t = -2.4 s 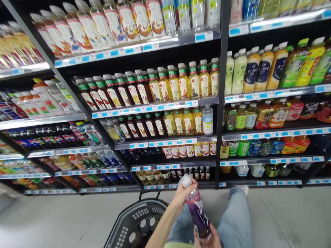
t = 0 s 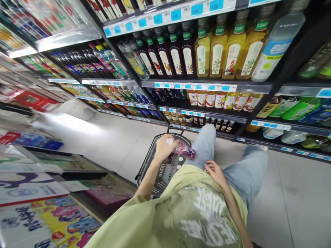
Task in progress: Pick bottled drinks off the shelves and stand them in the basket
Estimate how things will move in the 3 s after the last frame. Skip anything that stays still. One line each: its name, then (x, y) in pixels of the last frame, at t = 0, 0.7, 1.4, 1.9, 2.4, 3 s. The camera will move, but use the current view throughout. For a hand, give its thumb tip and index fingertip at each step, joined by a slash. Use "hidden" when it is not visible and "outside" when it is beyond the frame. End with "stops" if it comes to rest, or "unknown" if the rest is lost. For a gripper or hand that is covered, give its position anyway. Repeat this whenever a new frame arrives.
purple drink bottle with white cap: (182, 149) (159, 169) (163, 164) (162, 163) (163, 161) (163, 161)
left hand: (178, 141)/(174, 142) (160, 171)/(159, 168) (166, 169)/(166, 168) (160, 166)/(161, 164) (167, 141)/(167, 142) (173, 132)/(174, 131)

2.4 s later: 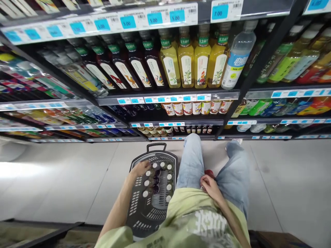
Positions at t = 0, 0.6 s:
left hand: (150, 165)/(150, 165) (155, 152)/(155, 150)

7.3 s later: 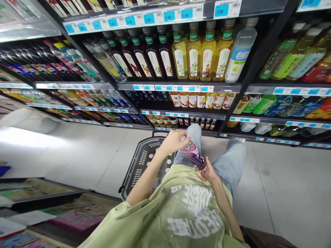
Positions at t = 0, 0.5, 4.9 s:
purple drink bottle with white cap: (193, 154) (185, 161) hidden
amber tea bottle with white label: (176, 99) (176, 99) (177, 108)
left hand: (189, 137)/(187, 140) (168, 160)/(172, 154) (176, 101)/(177, 103)
right hand: (206, 156)/(192, 169) (199, 161)/(196, 176) unknown

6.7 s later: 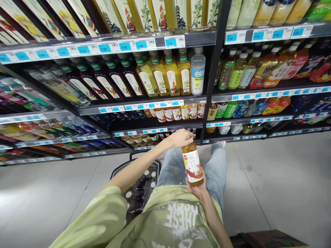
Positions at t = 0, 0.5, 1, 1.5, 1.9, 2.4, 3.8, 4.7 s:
amber tea bottle with white label: (192, 162) (192, 157) (196, 158) (178, 169) (138, 168) (136, 184) (138, 172) (145, 176)
left hand: (192, 138)/(190, 142) (187, 138)/(185, 142) (192, 141)/(191, 144) (171, 156)/(170, 158) (131, 170)/(127, 173) (139, 186)/(134, 187) (144, 172)/(143, 176) (160, 112)/(160, 110)
right hand: (202, 167)/(185, 176) (189, 170)/(202, 163) (193, 169)/(208, 163) (196, 171)/(192, 170) (183, 179)/(185, 179) (183, 178)/(186, 181) (181, 176)/(182, 181) (182, 176)/(183, 179)

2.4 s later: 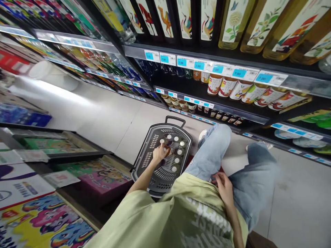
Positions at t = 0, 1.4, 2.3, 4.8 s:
amber tea bottle with white label: (168, 149) (171, 141) (179, 153) hidden
amber tea bottle with white label: (215, 84) (215, 84) (215, 84) (241, 183)
left hand: (168, 149)/(163, 146) (175, 138)/(173, 141) (219, 77)/(218, 74) (266, 176)/(251, 169)

